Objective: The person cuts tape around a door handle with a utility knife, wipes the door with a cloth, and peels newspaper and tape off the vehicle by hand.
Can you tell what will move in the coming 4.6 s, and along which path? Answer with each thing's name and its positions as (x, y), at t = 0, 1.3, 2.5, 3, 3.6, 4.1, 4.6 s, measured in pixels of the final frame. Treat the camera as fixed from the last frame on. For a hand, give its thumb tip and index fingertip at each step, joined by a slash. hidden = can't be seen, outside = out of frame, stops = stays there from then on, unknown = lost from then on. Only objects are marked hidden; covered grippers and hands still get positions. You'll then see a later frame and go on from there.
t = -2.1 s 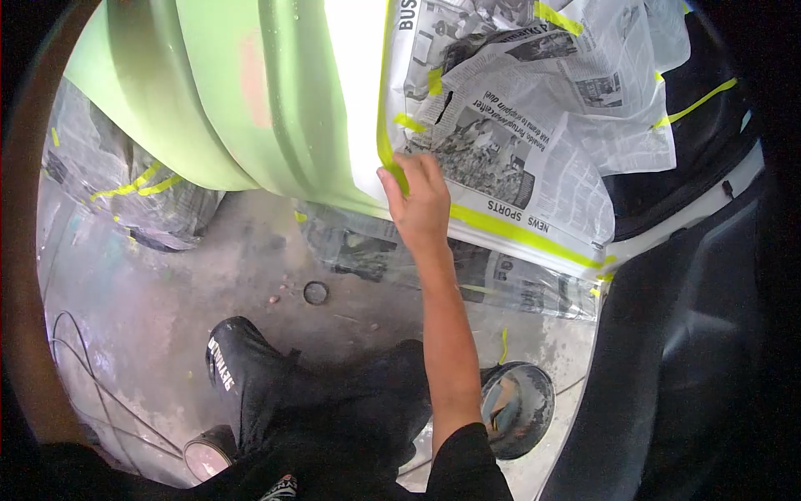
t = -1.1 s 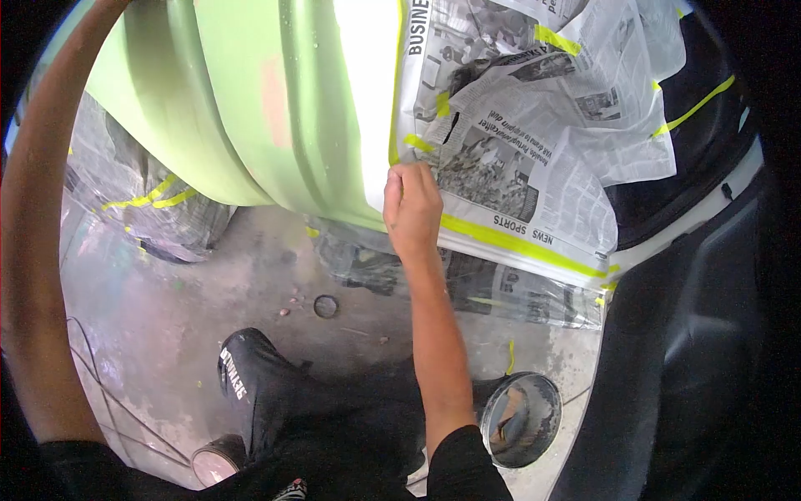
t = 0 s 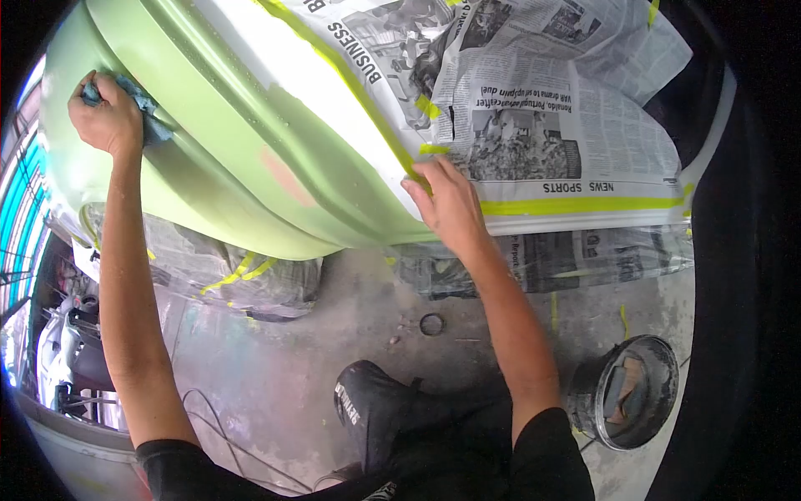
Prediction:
left hand: (102, 73)/(94, 77) (102, 73)/(93, 78) (100, 73)/(92, 78) (99, 74)/(92, 77) (97, 81)/(89, 83) (95, 85)/(87, 88) (95, 88)/(86, 88)
right hand: (412, 180)/(419, 176) (389, 150)/(396, 141) (371, 124)/(377, 118) (369, 111)/(372, 106) (352, 100)/(358, 94) (344, 89)/(353, 91) (336, 85)/(348, 80)

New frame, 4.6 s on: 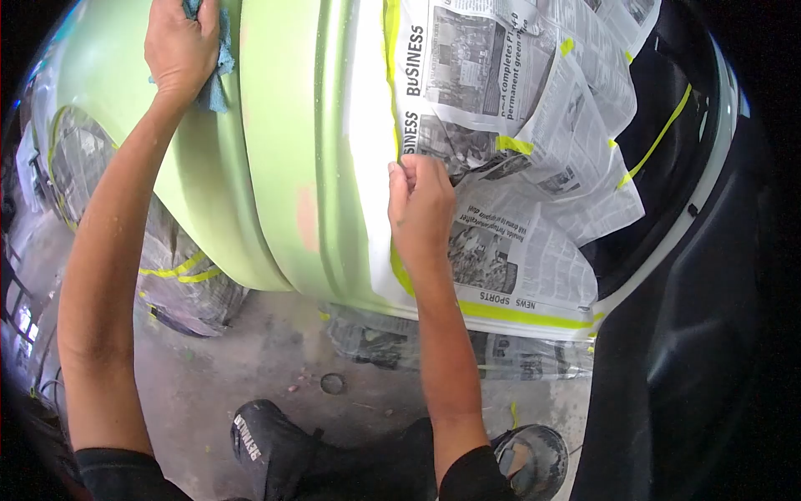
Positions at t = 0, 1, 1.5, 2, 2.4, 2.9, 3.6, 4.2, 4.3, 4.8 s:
blue cloth: (215, 50) (212, 56) (211, 59) (212, 63) stops
right hand: (396, 168)/(404, 168) (394, 159)/(403, 158) (399, 155)/(406, 158) (397, 151)/(398, 150) (396, 149)/(401, 148) (400, 144)/(403, 146) (394, 142)/(399, 144) stops

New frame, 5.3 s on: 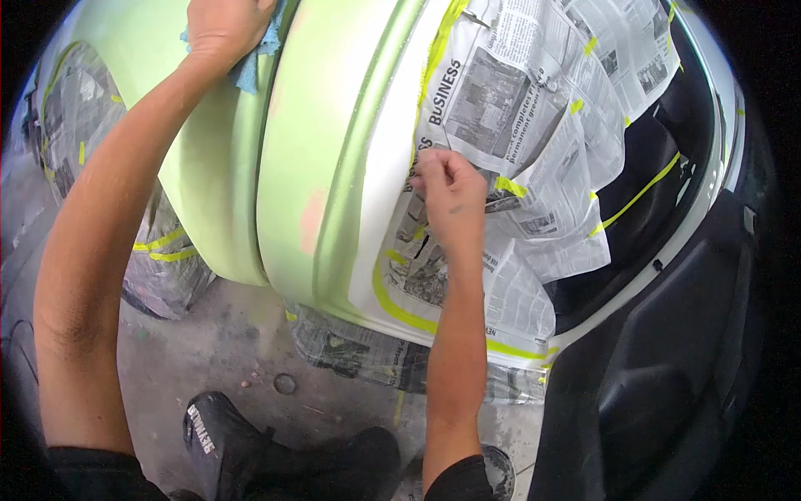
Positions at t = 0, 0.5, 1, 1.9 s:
blue cloth: (254, 41) (260, 19) (262, 17) (256, 9)
right hand: (422, 158)/(417, 160) (416, 167)/(417, 167) (419, 128)/(423, 123) (444, 22)/(445, 32)

